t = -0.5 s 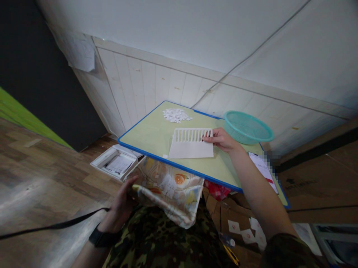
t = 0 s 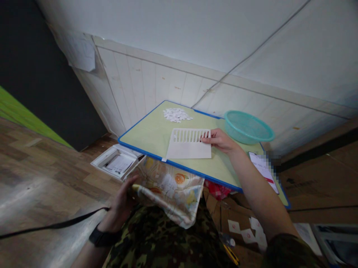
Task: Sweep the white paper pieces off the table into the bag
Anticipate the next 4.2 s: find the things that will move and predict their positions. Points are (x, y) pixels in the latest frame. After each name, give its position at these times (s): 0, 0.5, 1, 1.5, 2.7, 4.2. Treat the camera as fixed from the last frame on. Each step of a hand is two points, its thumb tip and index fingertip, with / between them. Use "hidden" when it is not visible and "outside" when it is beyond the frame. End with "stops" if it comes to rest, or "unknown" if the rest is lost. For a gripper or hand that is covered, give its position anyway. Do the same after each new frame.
white slotted plastic panel: (190, 144) (197, 129) (194, 136) (192, 141) (191, 145) (192, 132)
small white paper scrap: (174, 136) (174, 136) (171, 147) (168, 155) (169, 161) hidden
right hand: (201, 141)/(200, 142) (206, 129)/(206, 129) (204, 134)/(204, 135) (202, 138)/(201, 138) (202, 142)/(200, 141) (200, 134)/(199, 133)

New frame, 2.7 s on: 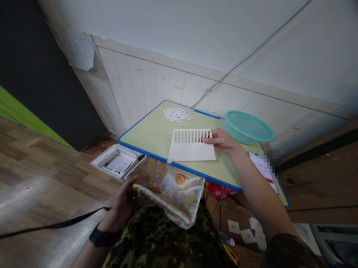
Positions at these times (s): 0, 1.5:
white slotted plastic panel: (192, 145) (192, 132)
right hand: (203, 142)/(200, 141) (201, 135)/(199, 133)

